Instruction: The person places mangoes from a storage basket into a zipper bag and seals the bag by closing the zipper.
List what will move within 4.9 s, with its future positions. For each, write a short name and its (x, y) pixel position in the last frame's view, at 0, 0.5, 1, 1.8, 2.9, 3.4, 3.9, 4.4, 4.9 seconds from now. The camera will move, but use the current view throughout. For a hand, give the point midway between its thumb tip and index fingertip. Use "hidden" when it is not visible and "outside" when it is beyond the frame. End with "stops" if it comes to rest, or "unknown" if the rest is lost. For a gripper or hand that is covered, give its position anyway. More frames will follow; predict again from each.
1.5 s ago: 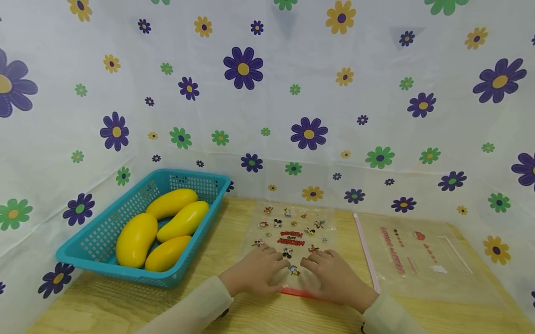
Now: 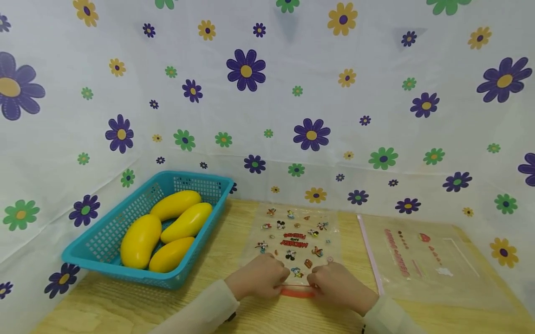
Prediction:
clear cartoon-print bag with red zipper: (296, 248) (295, 246) (296, 243) (298, 241) (299, 246) (298, 244) (300, 241) (301, 240) (309, 246)
left hand: (271, 276) (272, 276) (280, 259) (280, 248) (278, 239) (274, 238) (282, 271) (274, 270) (264, 263)
right hand: (305, 281) (304, 274) (307, 267) (308, 251) (301, 246) (297, 246) (299, 239) (295, 230) (290, 232)

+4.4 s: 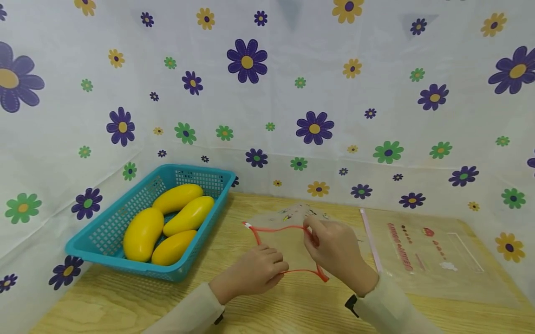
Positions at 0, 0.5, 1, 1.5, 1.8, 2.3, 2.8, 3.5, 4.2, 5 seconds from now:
clear cartoon-print bag with red zipper: (303, 237) (311, 242) (315, 245) (317, 246) (317, 245) (317, 244) (319, 246) (326, 246) (322, 246) (329, 256)
left hand: (275, 266) (265, 258) (267, 253) (269, 255) (266, 251) (261, 248) (263, 236) (274, 232) (258, 234) (272, 231)
right hand: (296, 226) (292, 228) (289, 237) (291, 235) (291, 233) (295, 230) (288, 239) (295, 219) (307, 219) (308, 227)

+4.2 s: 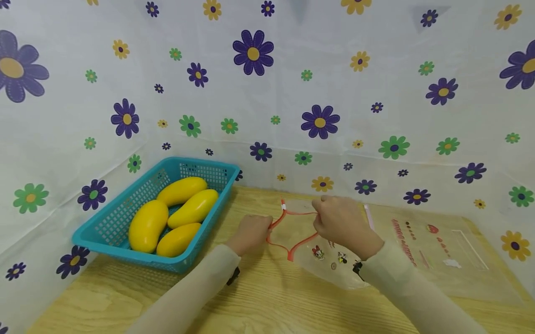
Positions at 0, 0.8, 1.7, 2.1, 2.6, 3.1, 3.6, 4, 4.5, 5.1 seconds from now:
clear cartoon-print bag with red zipper: (326, 241) (333, 251) (340, 248) (342, 249) (341, 250) (341, 248) (342, 248) (338, 246) stops
left hand: (262, 228) (275, 226) (279, 230) (267, 235) (248, 214) (205, 198) (191, 223) (190, 230) (191, 235) (183, 234)
right hand: (311, 214) (313, 222) (314, 222) (315, 223) (314, 223) (314, 222) (315, 221) (317, 222) (315, 227) (312, 228)

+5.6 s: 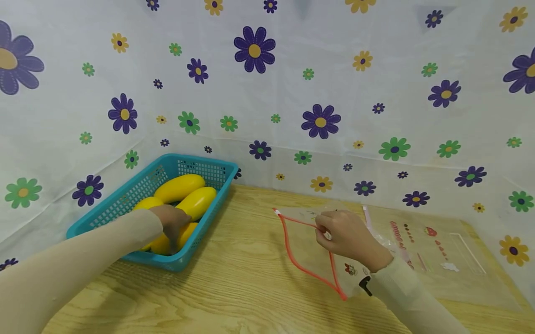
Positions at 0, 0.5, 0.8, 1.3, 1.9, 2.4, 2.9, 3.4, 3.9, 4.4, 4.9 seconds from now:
orange-yellow mango: (173, 238) (174, 237) (173, 237) (172, 230) (171, 217) (186, 203) (207, 205) (231, 214) (252, 229) (261, 239) (272, 245)
left hand: (180, 235) (177, 236) (178, 236) (174, 227) (174, 213) (185, 201) (209, 205) (230, 210) (247, 225) (255, 234) (265, 239)

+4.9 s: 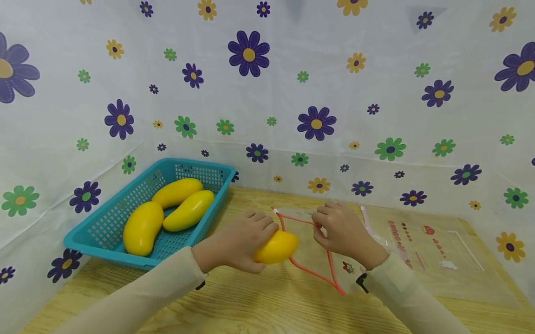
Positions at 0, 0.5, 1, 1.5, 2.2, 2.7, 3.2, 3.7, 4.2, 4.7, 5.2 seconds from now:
orange-yellow mango: (269, 248) (284, 251) (292, 252) (301, 256) (307, 262) stops
left hand: (262, 242) (276, 242) (284, 244) (291, 248) (296, 255) (300, 253) (290, 254) (267, 245) (245, 227) (209, 202) (193, 197)

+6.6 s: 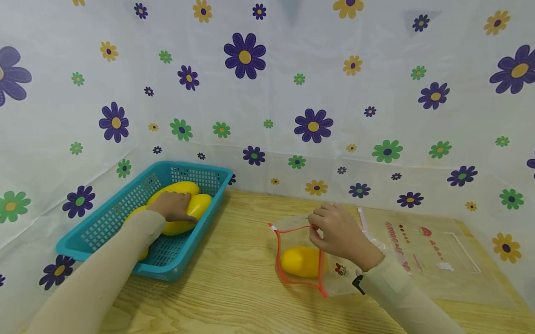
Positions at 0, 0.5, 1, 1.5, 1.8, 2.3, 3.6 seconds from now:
yellow mango: (186, 214) (186, 214) (186, 213) (187, 211) (186, 207) (182, 194) (211, 196)
left hand: (189, 210) (192, 208) (192, 212) (193, 209) (190, 205) (186, 192) (211, 193)

